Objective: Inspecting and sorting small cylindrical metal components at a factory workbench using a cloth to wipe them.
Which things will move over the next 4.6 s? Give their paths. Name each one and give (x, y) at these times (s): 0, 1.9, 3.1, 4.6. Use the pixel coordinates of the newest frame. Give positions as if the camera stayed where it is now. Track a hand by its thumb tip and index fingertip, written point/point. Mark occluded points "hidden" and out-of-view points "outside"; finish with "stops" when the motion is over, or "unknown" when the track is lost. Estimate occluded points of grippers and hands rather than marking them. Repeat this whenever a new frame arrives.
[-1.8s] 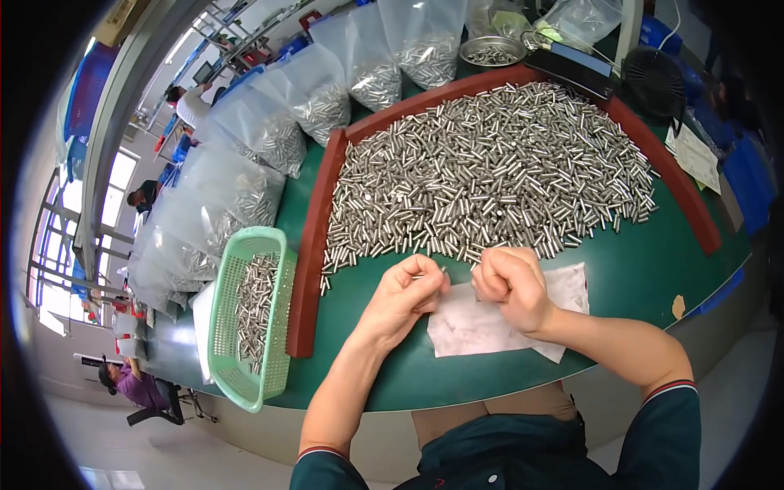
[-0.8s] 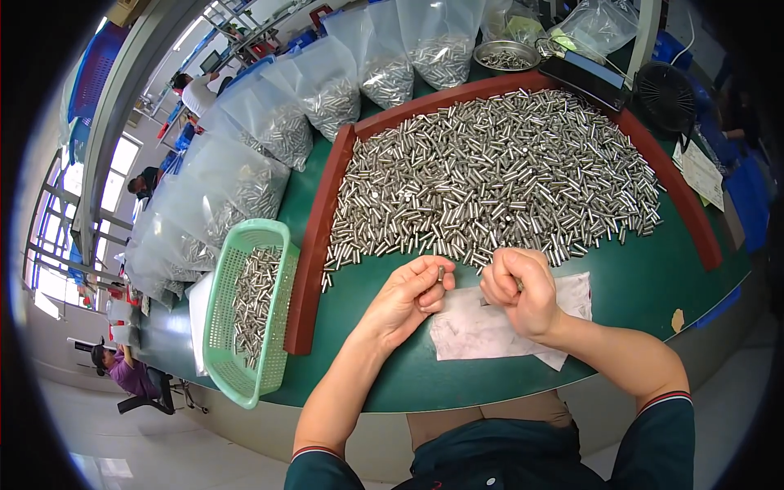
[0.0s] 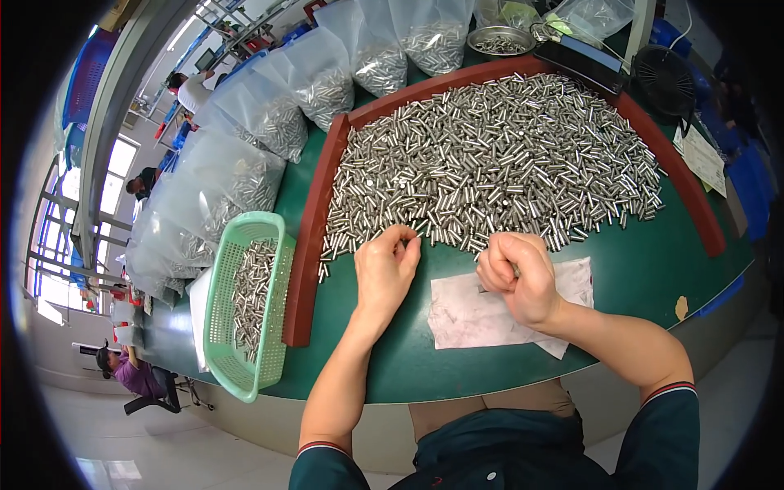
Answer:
small steel cylindrical pin: (414, 236) (473, 294) (435, 252) hidden
left hand: (418, 247)/(413, 244) (462, 298)/(458, 297) (424, 248)/(444, 244) (431, 312)/(428, 279)

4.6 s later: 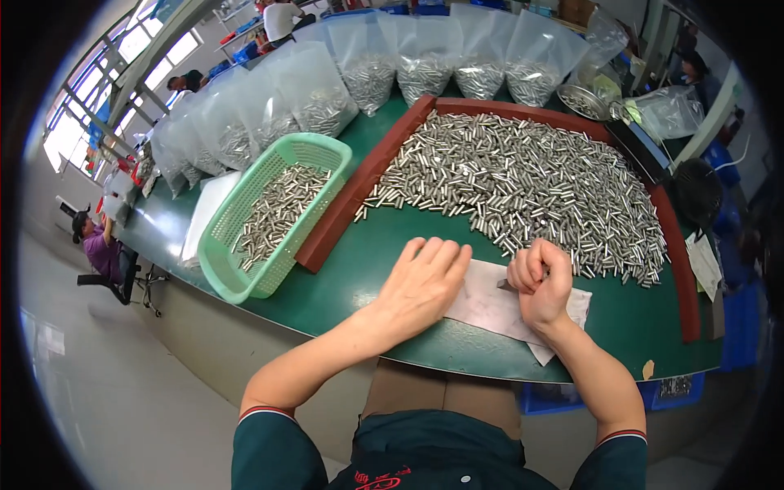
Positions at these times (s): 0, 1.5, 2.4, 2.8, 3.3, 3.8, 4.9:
small metal hand tool: (507, 285) (520, 278) (519, 282) (523, 275) (522, 277) (517, 274) (524, 275)
small steel cylindrical pin: hidden (462, 226) (476, 234) (483, 281) stops
left hand: (453, 283)/(465, 253) (454, 227)/(459, 220) (473, 242)/(472, 233) (476, 283)/(476, 276) stops

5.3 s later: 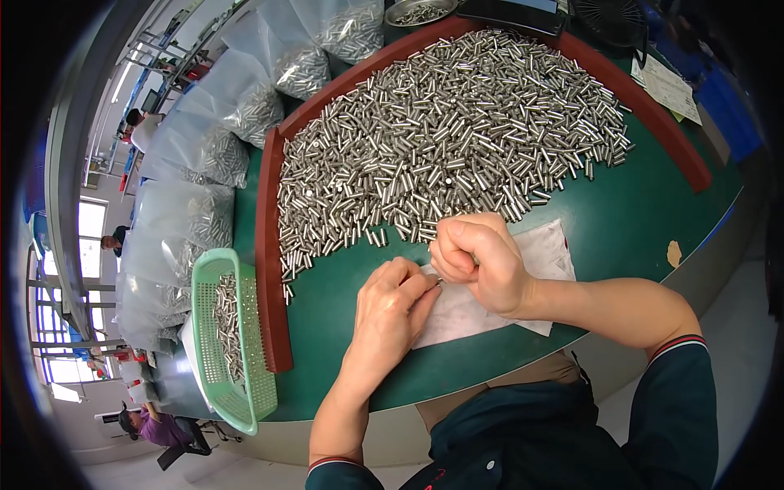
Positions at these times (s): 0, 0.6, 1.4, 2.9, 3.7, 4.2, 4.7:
small steel cylindrical pin: (435, 281) (416, 265) (390, 244) hidden hidden hidden hidden
small steel cylindrical pin: hidden hidden hidden (391, 233) (435, 276) (437, 277) hidden
left hand: (430, 292)/(429, 283) (433, 288)/(429, 284) (379, 245)/(390, 234) (387, 240)/(378, 240) (425, 284)/(422, 281) (426, 282)/(424, 279) (431, 279)/(419, 289)

